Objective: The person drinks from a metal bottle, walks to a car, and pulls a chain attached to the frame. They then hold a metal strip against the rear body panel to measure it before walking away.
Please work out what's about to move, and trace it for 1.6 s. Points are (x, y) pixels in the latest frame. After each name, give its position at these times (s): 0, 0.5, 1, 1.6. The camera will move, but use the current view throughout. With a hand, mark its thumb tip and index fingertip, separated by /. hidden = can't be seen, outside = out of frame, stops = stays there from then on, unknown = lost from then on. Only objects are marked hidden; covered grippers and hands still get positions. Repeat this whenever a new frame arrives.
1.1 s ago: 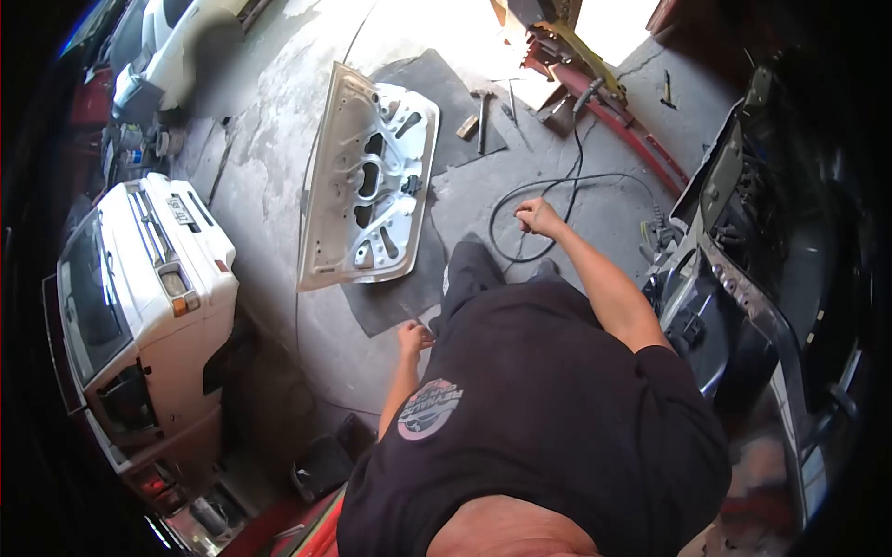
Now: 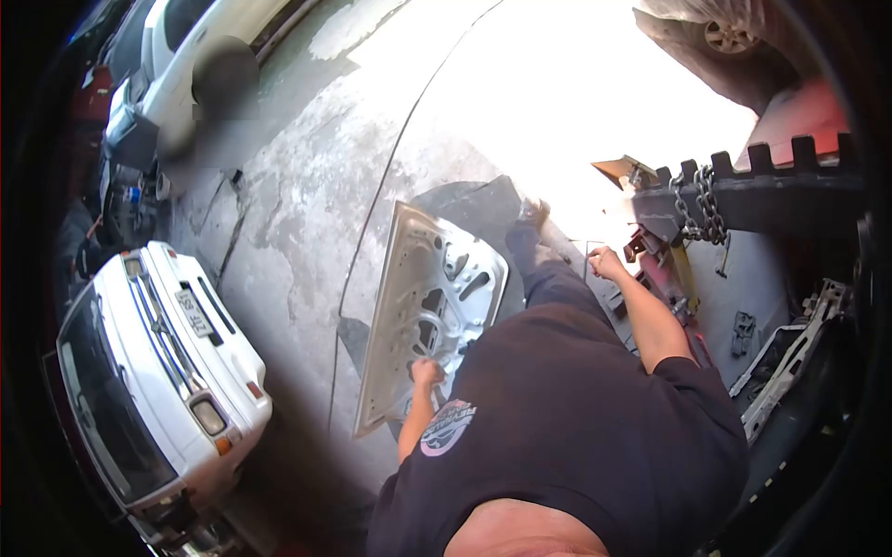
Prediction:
short flat metal strip: (422, 356) (432, 121) (457, 33) (641, 1)
thin metal rod tool: (585, 260) (592, 103) hidden hidden
left hand: (435, 362)/(436, 360) (438, 130)/(437, 131) (456, 38)/(456, 41) (638, 2)/(636, 2)
right hand: (589, 260)/(587, 260) (581, 96)/(578, 102) (623, 132)/(621, 135) (666, 123)/(665, 126)

